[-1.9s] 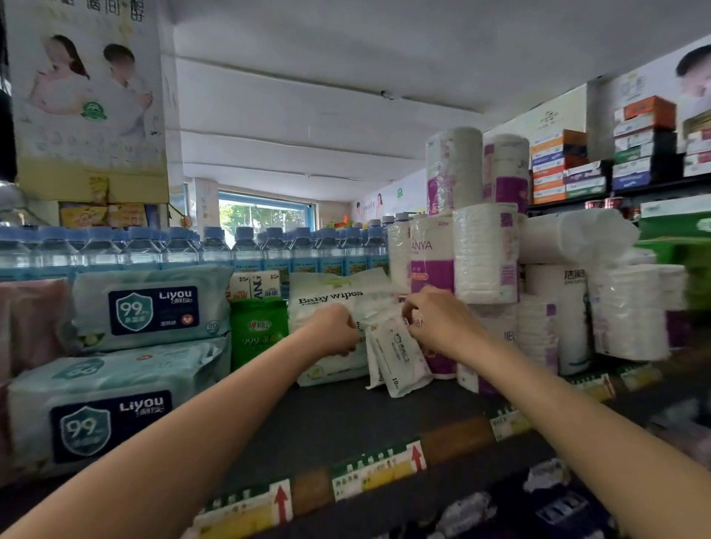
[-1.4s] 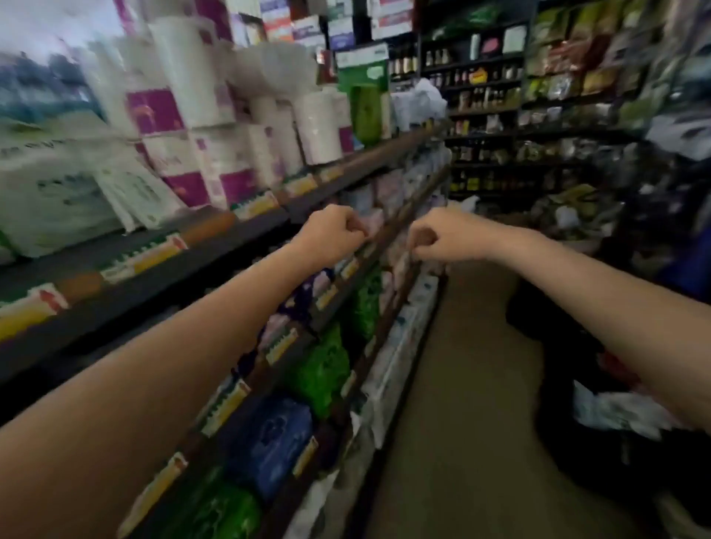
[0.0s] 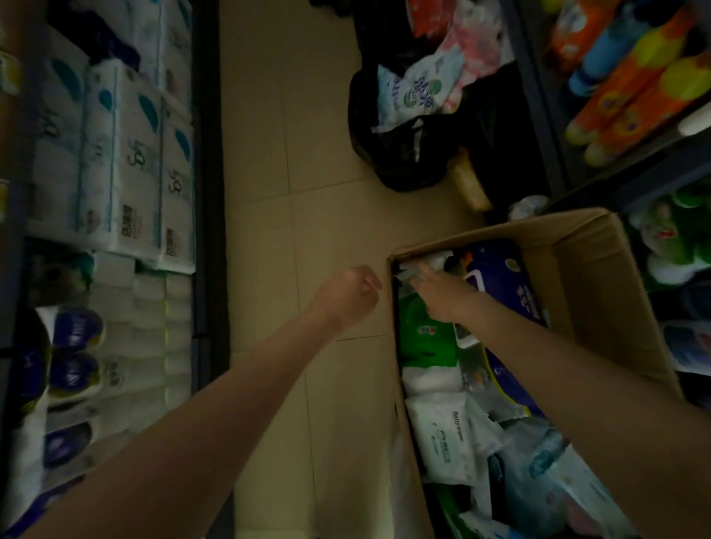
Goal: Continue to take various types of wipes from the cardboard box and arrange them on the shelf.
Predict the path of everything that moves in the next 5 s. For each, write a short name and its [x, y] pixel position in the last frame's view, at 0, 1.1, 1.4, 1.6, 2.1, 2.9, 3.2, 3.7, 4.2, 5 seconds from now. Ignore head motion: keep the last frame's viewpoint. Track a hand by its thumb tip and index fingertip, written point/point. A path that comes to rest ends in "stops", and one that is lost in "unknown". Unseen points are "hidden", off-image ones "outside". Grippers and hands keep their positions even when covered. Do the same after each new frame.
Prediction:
left hand: [367, 287]/[377, 284] outside unknown

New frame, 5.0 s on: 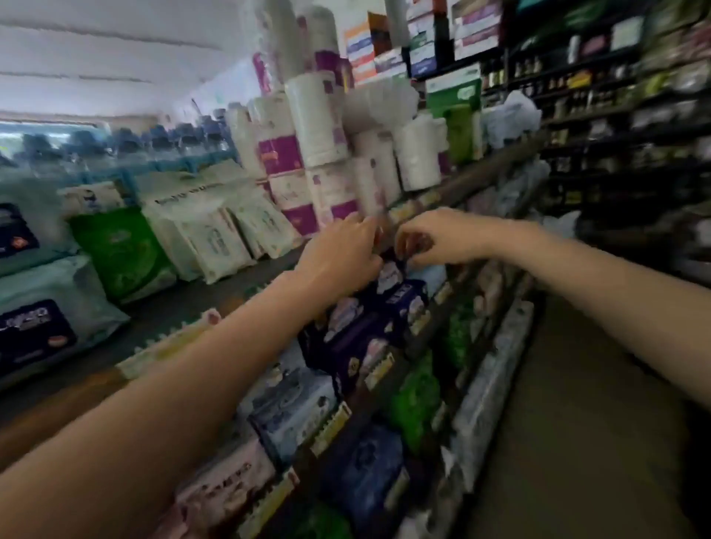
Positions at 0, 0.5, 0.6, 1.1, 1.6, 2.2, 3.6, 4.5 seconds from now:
small white baby wipes pack: outside outside outside outside outside outside [208, 185] [213, 246]
left hand: [379, 250]/[370, 238] outside outside outside outside outside [218, 192]/[205, 193] [388, 244]/[379, 226]
right hand: [403, 266]/[396, 253] outside outside outside outside unknown

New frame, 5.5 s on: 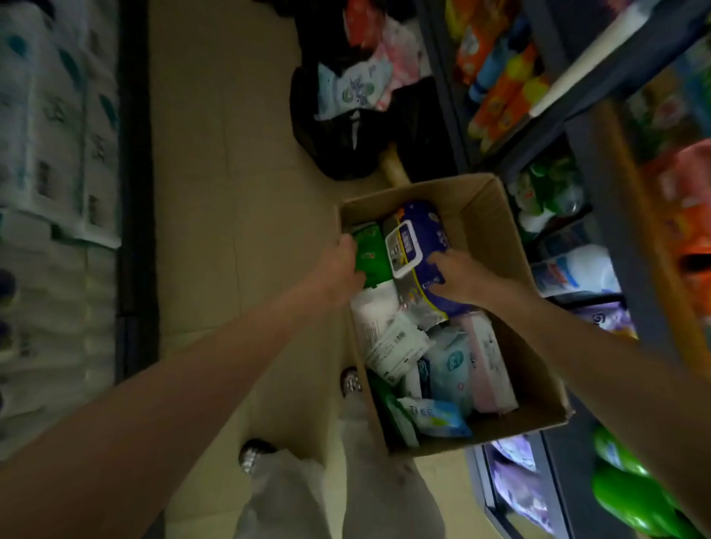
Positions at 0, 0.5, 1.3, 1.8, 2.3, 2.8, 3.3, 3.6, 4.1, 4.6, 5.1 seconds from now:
left hand: [355, 270]/[349, 248] [414, 304]/[415, 295] [427, 317]/[429, 297] unknown
right hand: [431, 285]/[433, 261] [475, 340]/[475, 342] [468, 343]/[474, 344] unknown

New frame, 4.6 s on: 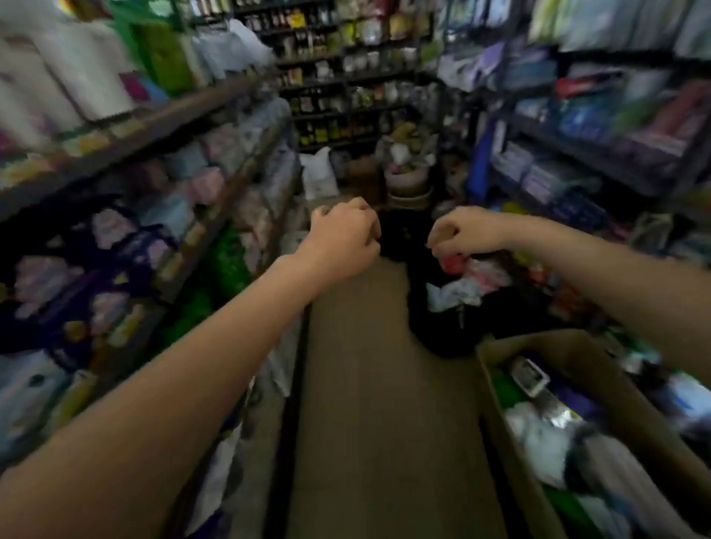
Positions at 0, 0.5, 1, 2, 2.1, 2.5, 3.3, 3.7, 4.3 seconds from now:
pink Liyou wipes pack: [628, 483] [628, 483] [626, 481] [639, 372] [608, 341] [271, 197] hidden hidden hidden
left hand: [375, 236]/[378, 229] [537, 377]/[539, 373] [584, 421]/[578, 427] [577, 396]/[578, 369] [551, 370]/[538, 331] [319, 309]/[316, 257] unknown
right hand: [430, 253]/[427, 251] [594, 401]/[593, 408] [594, 459]/[611, 431] [618, 364]/[627, 332] [588, 331]/[597, 295] [231, 157]/[217, 53] unknown

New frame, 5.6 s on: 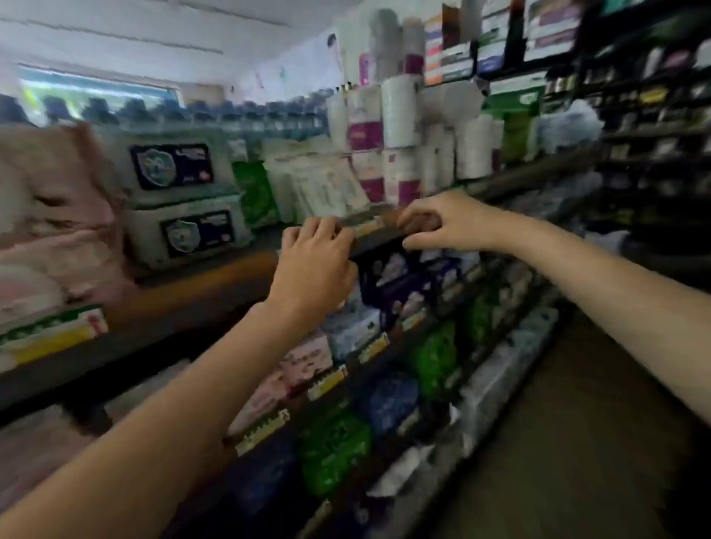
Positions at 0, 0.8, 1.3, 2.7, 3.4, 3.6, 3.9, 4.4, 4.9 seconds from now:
green wipes pack: outside outside outside outside outside [656, 380] [466, 233] [351, 93] [261, 186]
small white baby wipes pack: hidden hidden hidden outside outside outside [525, 258] [401, 141] [358, 147]
left hand: [348, 258]/[346, 243] outside outside outside outside [667, 391]/[639, 358] [474, 229]/[467, 193] [334, 86]/[330, 96] [273, 163]/[259, 159]
right hand: [396, 246]/[393, 232] outside outside outside outside outside [502, 214]/[540, 210] [402, 94]/[417, 100] [343, 111]/[358, 114]

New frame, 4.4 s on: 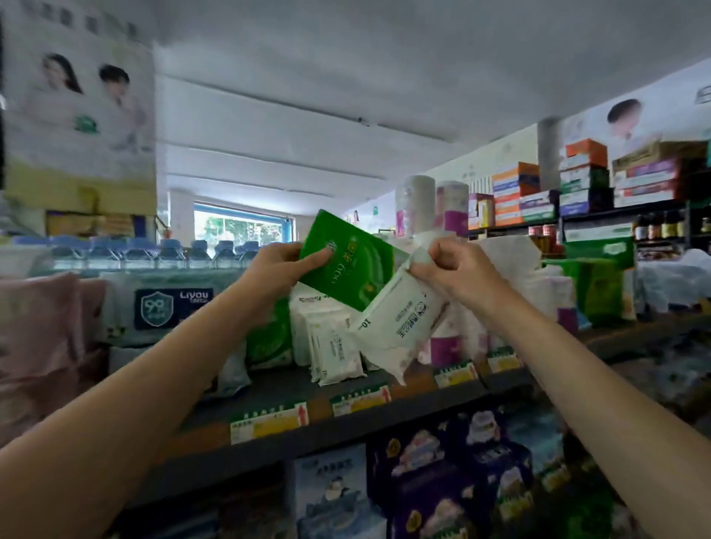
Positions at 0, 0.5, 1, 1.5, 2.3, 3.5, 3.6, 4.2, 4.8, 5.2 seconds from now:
green wipes pack: [349, 261] [274, 332] [274, 340] [289, 381] [277, 331] [268, 363] hidden hidden hidden hidden
small white baby wipes pack: [400, 317] [369, 308] [346, 320] [381, 334] [379, 348] [379, 348] hidden hidden hidden hidden
left hand: [329, 254]/[331, 260] [287, 311]/[278, 304] [273, 310]/[275, 288] [339, 321]/[347, 302] [280, 313]/[282, 312] [521, 505]/[521, 492] outside unknown
right hand: [409, 263]/[424, 272] [360, 269]/[376, 273] [334, 293]/[342, 293] [358, 312]/[358, 312] [291, 328]/[294, 328] [588, 501]/[574, 501] outside unknown

